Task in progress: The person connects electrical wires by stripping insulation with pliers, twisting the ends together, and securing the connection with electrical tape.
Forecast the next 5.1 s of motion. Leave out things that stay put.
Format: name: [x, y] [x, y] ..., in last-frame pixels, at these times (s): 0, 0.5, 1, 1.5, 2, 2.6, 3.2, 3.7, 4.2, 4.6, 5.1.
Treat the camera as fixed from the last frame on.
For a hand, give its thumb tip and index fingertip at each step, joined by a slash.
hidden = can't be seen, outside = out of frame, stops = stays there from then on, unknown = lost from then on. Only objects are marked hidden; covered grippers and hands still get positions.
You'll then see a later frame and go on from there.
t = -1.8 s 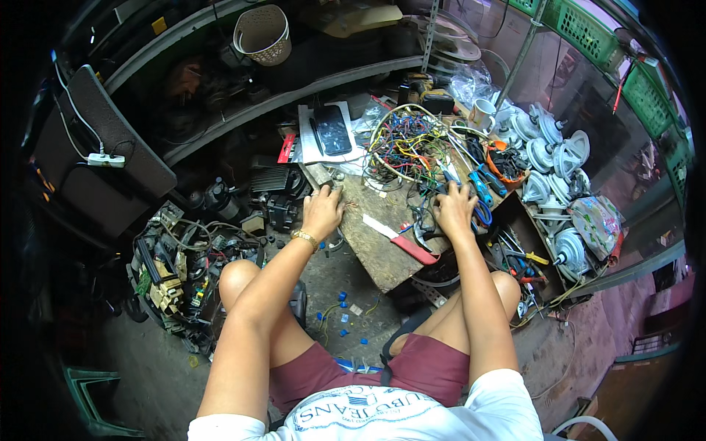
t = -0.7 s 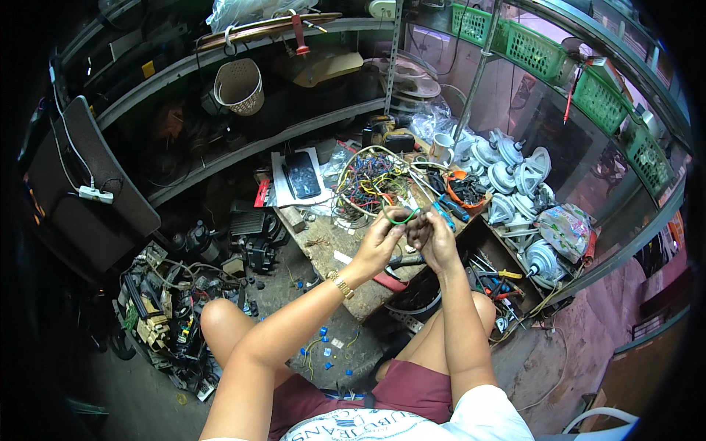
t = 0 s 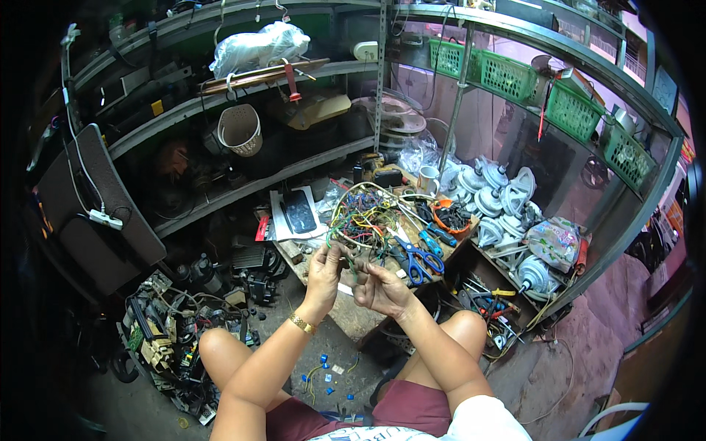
green wire: [346, 256] [339, 272] [324, 285] [314, 304] [317, 290] [314, 302] [306, 342] [306, 367] [313, 377] [308, 370] [291, 348]
blue-handled scissors: [418, 257] [418, 257] [418, 257] [418, 257] [418, 257] [423, 280] [347, 362] [348, 389] [351, 395] [347, 390] [390, 298]
left hand: [338, 248]/[347, 249] [328, 267]/[342, 263] [323, 275]/[331, 266] [314, 298]/[320, 289] [318, 293]/[325, 287] [314, 304]/[316, 304] [313, 344]/[313, 344] [313, 373]/[312, 375] [316, 375]/[315, 381] [316, 377]/[312, 380] [294, 349]/[299, 345]
right hand: [370, 265]/[353, 265] [382, 299]/[366, 304] [345, 326]/[342, 321] [336, 352]/[332, 342] [420, 265]/[426, 246] [421, 307]/[423, 284] [353, 380]/[354, 351] [350, 404]/[352, 386] [353, 410]/[355, 401] [351, 407]/[354, 395] [397, 313]/[402, 293]

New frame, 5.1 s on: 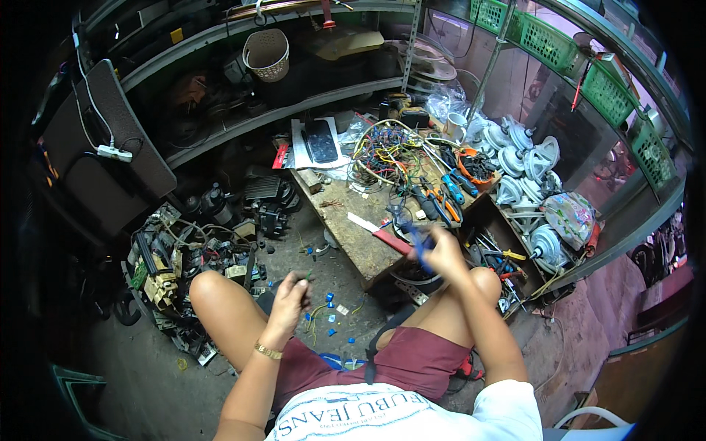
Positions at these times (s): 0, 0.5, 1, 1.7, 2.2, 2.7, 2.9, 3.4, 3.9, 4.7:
green wire: [303, 280] [360, 263] [355, 270] [340, 251] [360, 246] [362, 256] [363, 255] [361, 261] [359, 270] [340, 276]
blue-handled scissors: [415, 235] [449, 184] stops
red-handled knife: [381, 234] [381, 234] [383, 232] [390, 246] [362, 273] [363, 274] [364, 273] [368, 273] [370, 277] [448, 241]
left hand: [307, 281]/[313, 278] [354, 265]/[351, 257] [345, 280]/[348, 278] [332, 272]/[338, 271] [342, 275]/[342, 271] [341, 280]/[340, 277] [342, 280]/[341, 277] [343, 285]/[342, 281] [346, 290]/[349, 289] [330, 295]/[339, 302]
right hand: [417, 254]/[424, 234] [371, 251]/[370, 250] [373, 256]/[383, 252] [378, 244]/[378, 242] [353, 268]/[349, 260] [354, 271]/[353, 263] [356, 269]/[356, 264] [360, 267]/[361, 263] [362, 272]/[361, 267] [431, 220]/[428, 217]

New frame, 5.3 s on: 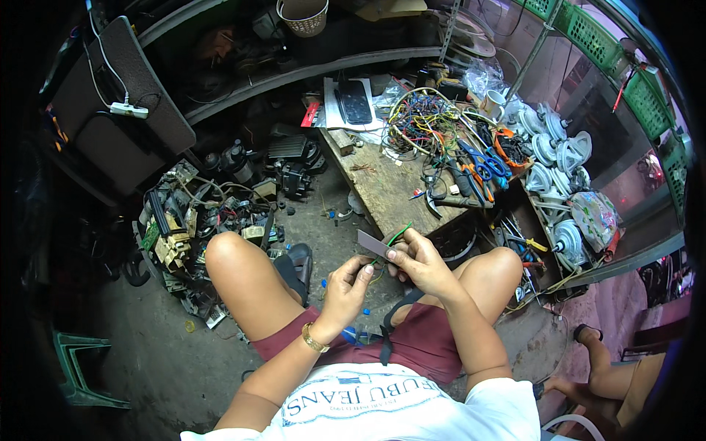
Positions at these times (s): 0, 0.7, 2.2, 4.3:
green wire: [388, 243] [385, 246] [373, 261] [387, 265]
red-handled knife: [392, 255] [391, 255] [408, 245] [415, 255]
left hand: [371, 266]/[373, 264] [368, 273]/[368, 266] [363, 272]/[366, 272] [373, 274]/[379, 280]
right hand: [387, 252]/[386, 245] [388, 250]/[388, 244] [384, 248]/[387, 243] [409, 256]/[407, 244]

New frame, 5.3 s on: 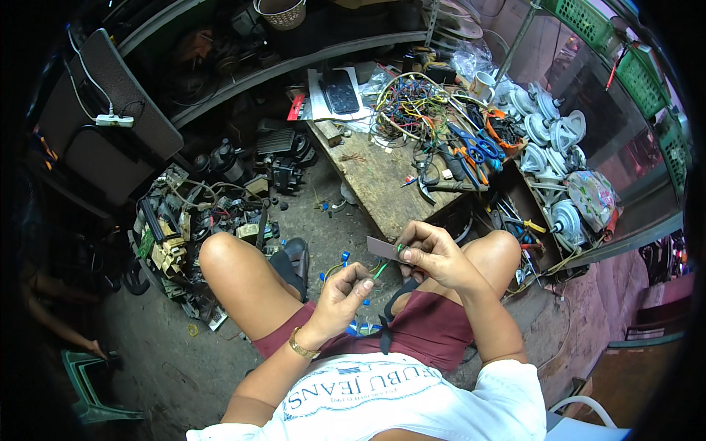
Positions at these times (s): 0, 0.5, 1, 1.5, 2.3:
green wire: [382, 268] [370, 263] [376, 251] [441, 199] [404, 185]
red-handled knife: [402, 255] [457, 218] [421, 237] [477, 141] hidden
left hand: [371, 280]/[372, 285] [354, 282]/[355, 290] [363, 263]/[367, 269] [414, 194]/[415, 189] [266, 24]/[263, 51]
right hand: [401, 252]/[404, 251] [449, 201]/[447, 188] [393, 241]/[405, 235] [454, 139]/[458, 135] [424, 129]/[436, 112]

